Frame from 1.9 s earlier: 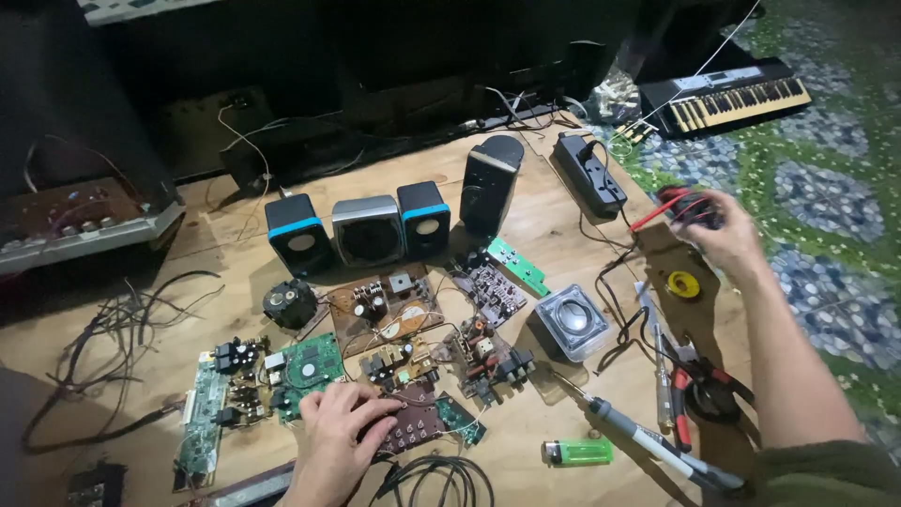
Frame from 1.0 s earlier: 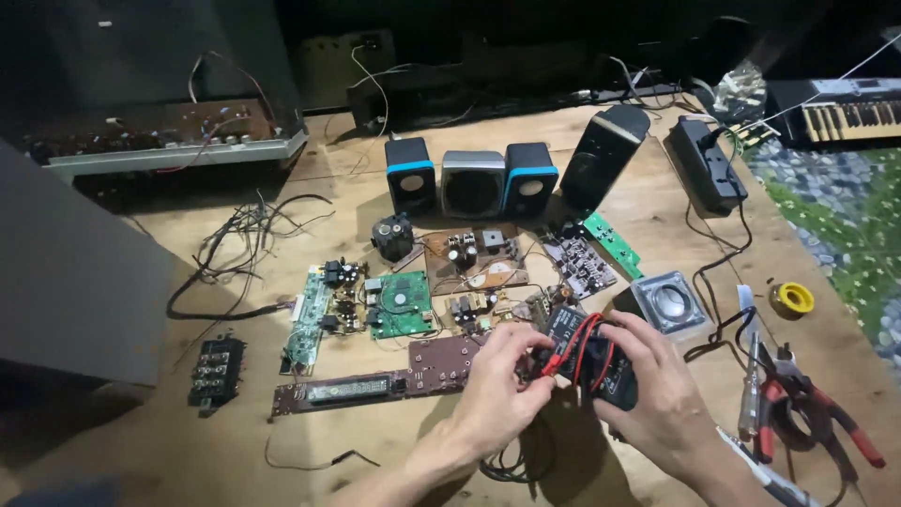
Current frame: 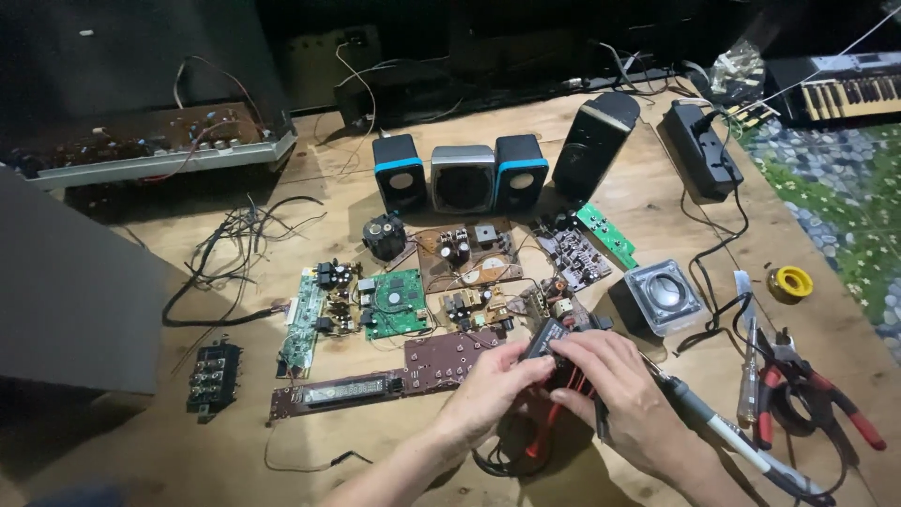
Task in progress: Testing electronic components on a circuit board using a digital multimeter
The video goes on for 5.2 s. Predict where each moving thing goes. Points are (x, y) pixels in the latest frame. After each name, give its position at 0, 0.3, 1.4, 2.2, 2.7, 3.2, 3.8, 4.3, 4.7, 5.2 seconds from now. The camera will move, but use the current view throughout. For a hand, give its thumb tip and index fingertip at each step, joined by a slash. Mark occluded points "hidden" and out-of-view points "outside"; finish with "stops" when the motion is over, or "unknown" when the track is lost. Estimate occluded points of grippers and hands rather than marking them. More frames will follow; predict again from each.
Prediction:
black digital multimeter: (563, 361) (555, 358) (463, 300) (601, 446) (607, 452) (607, 452) (594, 453) (589, 441) (579, 426) (586, 483)
red test probe: (546, 420) (528, 412) hidden hidden (884, 171) (463, 304) (141, 308) (76, 373) (116, 370) (168, 365)
black test probe: (601, 417) (602, 420) hidden hidden (756, 230) (495, 293) (284, 345) (126, 392) (153, 392) (188, 391)
left hand: (543, 364)/(557, 360) (535, 361)/(550, 349) (443, 283)/(441, 269) (582, 408)/(562, 370) (564, 373)/(550, 359) (527, 321)/(551, 300) (176, 284)/(249, 290) (0, 365)/(16, 402) unknown
right hand: (556, 398)/(554, 347) (563, 409)/(571, 395) unknown

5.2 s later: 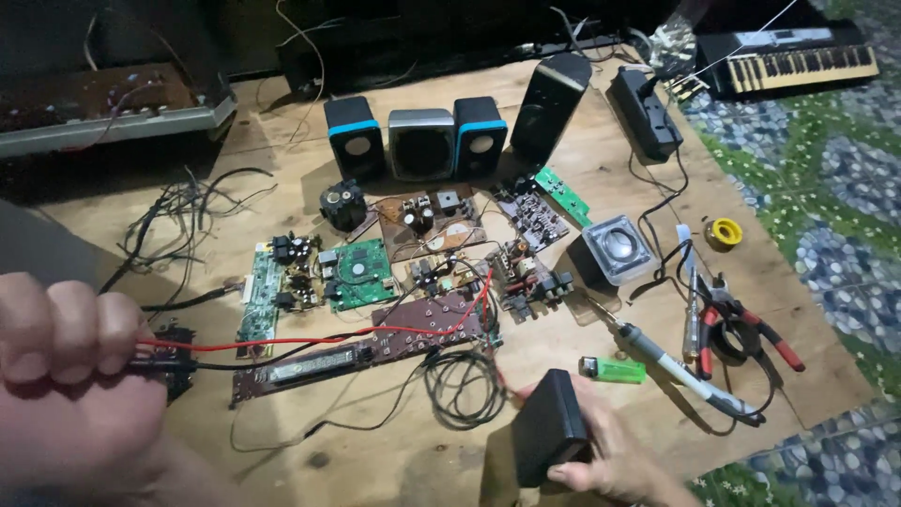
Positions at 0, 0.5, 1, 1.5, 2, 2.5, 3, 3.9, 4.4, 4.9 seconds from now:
black digital multimeter: (552, 427) (550, 389) (610, 365) (661, 340) (630, 292) (586, 347) (566, 351) stops
red test probe: (99, 338) (50, 298) (51, 254) (400, 333) (578, 373) (513, 416) (487, 369) (532, 374) (527, 365) (522, 366)
black test probe: (127, 365) (154, 335) (176, 269) hidden hidden hidden hidden hidden hidden hidden
green lighter: (614, 370) (614, 370) (614, 370) (614, 370) (614, 370) (618, 355) (622, 339) (624, 348) stops
left hand: outside/(6, 367) outside/(26, 266) (46, 225)/(164, 205) (388, 324)/(428, 330) (602, 387)/(627, 412) (539, 434)/(567, 447) (511, 388)/(535, 400) (541, 387)/(535, 335) (538, 382)/(538, 334) (536, 379)/(530, 331)
right hand: (560, 475)/(533, 397) (540, 413)/(576, 356) (604, 383)/(629, 327) (689, 351)/(641, 295) (618, 298)/(638, 246) (565, 356)/(597, 299) (621, 359)/(615, 350) (572, 369)/(571, 350) stops

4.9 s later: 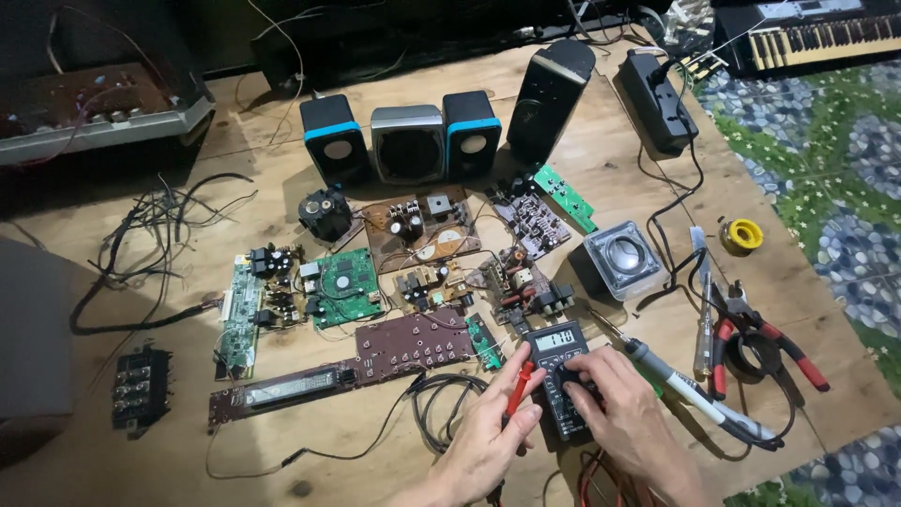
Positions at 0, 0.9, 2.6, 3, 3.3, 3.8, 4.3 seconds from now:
red test probe: (518, 390) (420, 324) hidden outside (390, 394) (347, 362) (359, 378)
black test probe: hidden hidden hidden outside (282, 305) (368, 345) (389, 366)
left hand: (532, 407)/(527, 350) (435, 333)/(469, 295) unknown
right hand: (574, 392)/(568, 368) (451, 398)/(447, 379) unknown

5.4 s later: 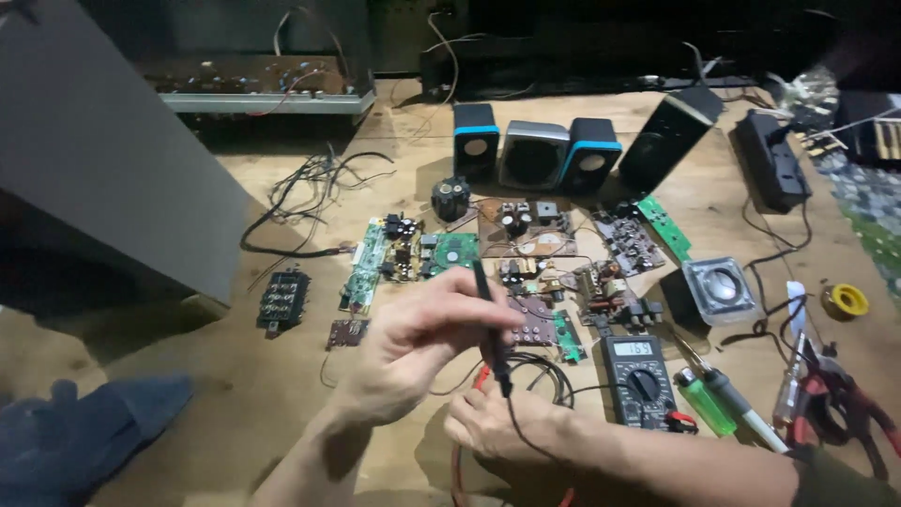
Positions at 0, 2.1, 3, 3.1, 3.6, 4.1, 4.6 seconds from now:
red test probe: (481, 379) hidden (526, 327) (532, 330) (517, 326) (509, 310) (508, 306)
black test probe: (491, 324) (253, 385) (428, 346) (432, 348) (423, 318) (421, 319) (435, 315)
left hand: (481, 334)/(515, 322) (288, 362)/(287, 349) (450, 343)/(450, 332) (453, 345)/(450, 335) (435, 320)/(435, 308) (436, 319)/(436, 304) (445, 313)/(451, 295)

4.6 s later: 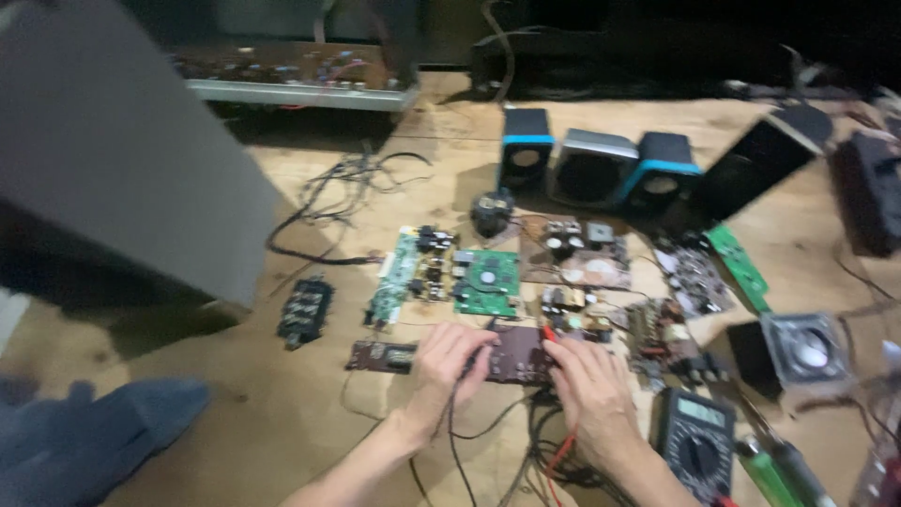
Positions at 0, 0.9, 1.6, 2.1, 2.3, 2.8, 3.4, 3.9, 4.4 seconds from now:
red test probe: (556, 348) (568, 371) (624, 387) (621, 380) (560, 356) stops
black test probe: (474, 355) (478, 356) (478, 354) (469, 348) (467, 346) (476, 350) (512, 350) (481, 363) (465, 345)
left hand: (486, 353)/(494, 335) (488, 353)/(499, 332) (489, 352)/(501, 331) (480, 346)/(483, 325) (479, 346)/(480, 327) (489, 352)/(494, 336) (520, 355)/(526, 341) (489, 369)/(495, 349) (477, 339)/(482, 324)
right hand: (556, 378)/(549, 345) (575, 404)/(565, 377) (618, 433)/(620, 393) (616, 417)/(614, 387) (560, 383)/(555, 355) stops

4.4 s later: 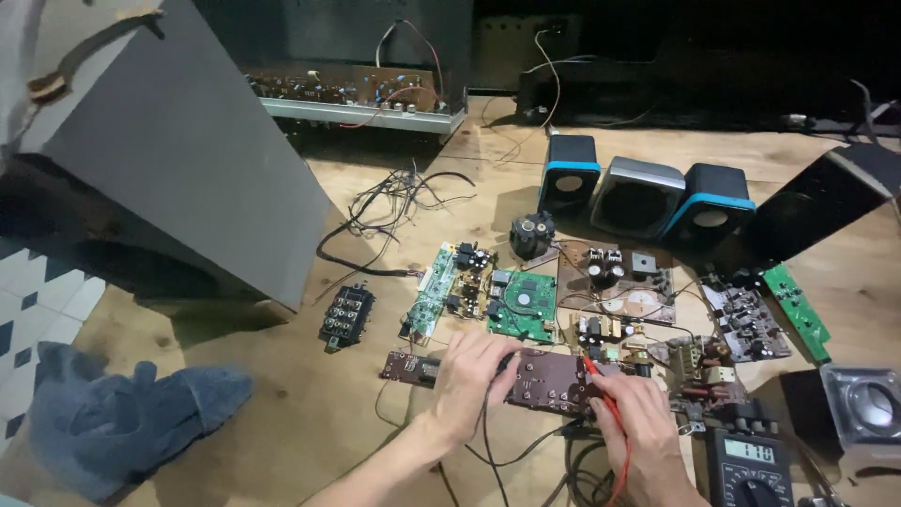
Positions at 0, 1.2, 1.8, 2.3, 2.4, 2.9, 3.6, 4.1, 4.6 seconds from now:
black test probe: (503, 366) (510, 356) (547, 374) stops
left hand: (515, 361)/(521, 347) (520, 359)/(524, 345) (557, 377)/(564, 366) stops

